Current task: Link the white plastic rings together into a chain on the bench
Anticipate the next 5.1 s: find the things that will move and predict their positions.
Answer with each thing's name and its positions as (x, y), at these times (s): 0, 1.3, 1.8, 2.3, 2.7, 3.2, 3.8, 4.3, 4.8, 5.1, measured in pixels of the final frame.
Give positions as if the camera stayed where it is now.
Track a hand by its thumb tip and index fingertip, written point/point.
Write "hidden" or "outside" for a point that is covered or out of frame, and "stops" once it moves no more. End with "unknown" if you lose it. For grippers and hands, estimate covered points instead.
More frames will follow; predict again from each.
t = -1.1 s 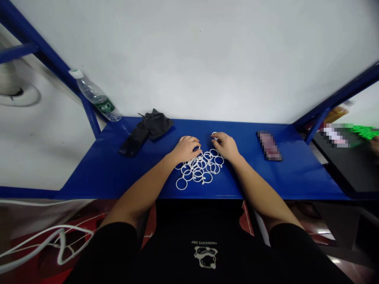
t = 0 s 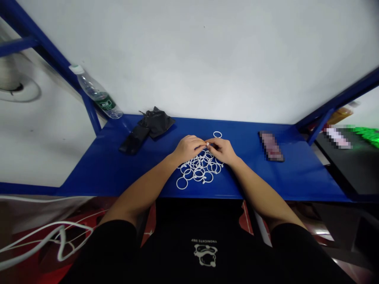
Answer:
white plastic ring: (206, 145) (219, 134) (221, 130) stops
white plastic ring: hidden (192, 145) (195, 143) (205, 149) (206, 151) (205, 148) (204, 148) (216, 135) stops
left hand: (204, 145)/(206, 146) (192, 142)/(194, 137) (199, 140)/(199, 141) (203, 147)/(207, 146) (207, 151)/(210, 146) (202, 147)/(204, 147) (198, 145)/(202, 149) (200, 146)/(202, 142) (201, 150)/(203, 150) (202, 148)/(205, 146)
right hand: (208, 146)/(204, 144) (219, 135)/(217, 130) (206, 145)/(205, 141) (206, 146)/(204, 147) (207, 147)/(204, 148) (207, 146)/(202, 145) (203, 149)/(203, 149) (215, 136)/(215, 133) (212, 150)/(205, 149) (210, 147)/(207, 148)

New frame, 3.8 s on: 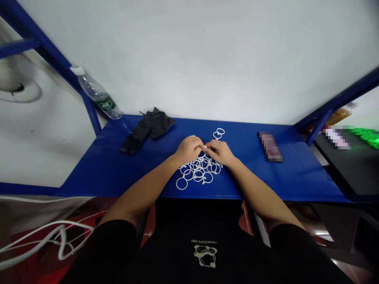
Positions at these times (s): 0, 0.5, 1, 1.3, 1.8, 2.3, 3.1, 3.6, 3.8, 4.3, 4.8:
white plastic ring: (204, 148) (216, 136) (216, 138) (216, 138) (216, 138) (216, 138) (216, 138) hidden hidden hidden hidden
white plastic ring: hidden hidden (206, 154) (206, 150) (207, 151) (206, 148) (207, 149) (209, 148) (212, 141) hidden hidden
left hand: (198, 145)/(201, 149) (199, 146)/(202, 142) (201, 151)/(203, 150) (202, 148)/(205, 146) (203, 150)/(205, 148) (205, 149)/(204, 147) (205, 149)/(204, 151) (207, 150)/(206, 151) (205, 153)/(203, 151) (203, 154)/(204, 154) (204, 150)/(204, 150)
right hand: (203, 149)/(203, 149) (215, 137)/(215, 134) (212, 150)/(205, 149) (210, 147)/(206, 148) (207, 150)/(205, 148) (208, 145)/(207, 147) (209, 149)/(206, 148) (212, 148)/(207, 148) (216, 139)/(212, 135) (209, 144)/(206, 142) (207, 147)/(204, 143)

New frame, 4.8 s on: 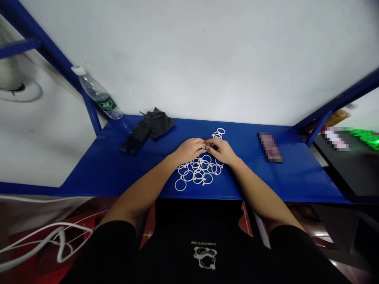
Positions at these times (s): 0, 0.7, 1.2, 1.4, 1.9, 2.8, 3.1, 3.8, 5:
white plastic ring: (207, 148) (207, 147) (208, 145) (208, 144) (209, 146) (214, 135) (209, 141) stops
right hand: (207, 147)/(204, 143) (205, 147)/(207, 145) (207, 146)/(204, 142) (208, 145)/(204, 143) (213, 146)/(207, 148) (218, 138)/(211, 132) (215, 139)/(211, 135) (207, 153)/(205, 154) (207, 148)/(207, 148)

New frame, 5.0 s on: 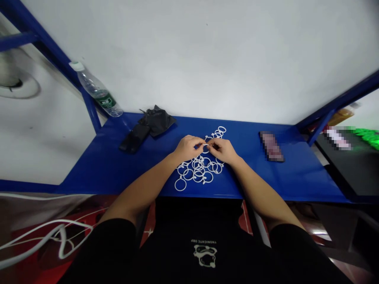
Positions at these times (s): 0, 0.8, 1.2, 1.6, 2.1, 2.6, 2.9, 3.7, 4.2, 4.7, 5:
white plastic ring: (205, 148) (206, 148) (208, 139) stops
white plastic ring: hidden hidden hidden hidden (205, 156) (205, 156) (206, 152) (207, 148) (208, 146) (218, 142) (220, 140)
left hand: (201, 144)/(204, 145) (201, 147)/(201, 153) (200, 141)/(205, 135) (205, 155)/(206, 152) (204, 151)/(203, 153) (204, 150)/(204, 152) (204, 151)/(204, 152) (206, 147)/(203, 149) (208, 147)/(205, 148) (207, 158)/(206, 152) (205, 154)/(200, 156)
right hand: (208, 147)/(208, 147) (206, 151)/(208, 151) (210, 142)/(213, 144) (210, 141)/(210, 140) (203, 156)/(206, 154) (211, 152)/(205, 153) (208, 150)/(206, 152) (207, 148)/(206, 147) (212, 148)/(207, 147) (211, 143)/(209, 141) (205, 153)/(207, 153)

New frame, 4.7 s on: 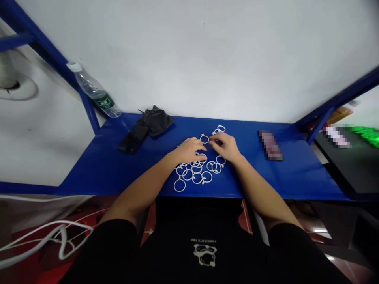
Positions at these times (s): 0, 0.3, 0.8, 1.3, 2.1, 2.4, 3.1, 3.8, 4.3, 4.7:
white plastic ring: hidden (204, 156) (205, 145) (208, 143) (206, 146) (205, 146) (209, 137) hidden hidden hidden
white plastic ring: hidden hidden hidden hidden hidden hidden hidden (200, 157) (201, 156) (205, 149)
left hand: (206, 157)/(206, 152) (204, 153)/(200, 155) (204, 142)/(203, 142) (201, 142)/(208, 137) (200, 144)/(208, 144) (200, 144)/(209, 142) (199, 143)/(207, 134) (202, 153)/(202, 155) (200, 153)/(202, 153) (203, 147)/(203, 147)
right hand: (210, 142)/(208, 140) (205, 152)/(206, 153) (205, 149)/(208, 148) (205, 148)/(208, 148) (204, 150)/(207, 152) (204, 148)/(207, 152) (211, 142)/(207, 142) (208, 147)/(204, 145) stops

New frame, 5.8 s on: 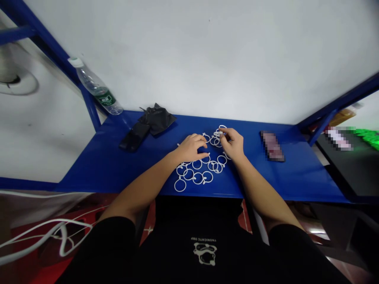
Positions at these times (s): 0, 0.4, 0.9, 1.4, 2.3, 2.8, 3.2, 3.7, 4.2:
white plastic ring: (205, 158) (207, 153) (207, 148) (210, 149) (209, 137) stops
white plastic ring: hidden hidden hidden hidden (229, 154) (223, 149) (209, 144) (210, 147) (222, 130)
left hand: (207, 154)/(206, 149) (206, 149)/(204, 151) (207, 145)/(203, 147) (210, 149)/(208, 152) (204, 149)/(204, 147) (206, 148)/(205, 148) (206, 144)/(203, 149) (208, 146)/(206, 150) (200, 140)/(200, 138)
right hand: (222, 135)/(217, 130) (217, 136)/(215, 133) (210, 147)/(206, 146) (214, 148)/(210, 151) (231, 150)/(225, 150) (224, 146)/(217, 143) (210, 145)/(206, 143) (213, 146)/(209, 149) (223, 135)/(220, 127)

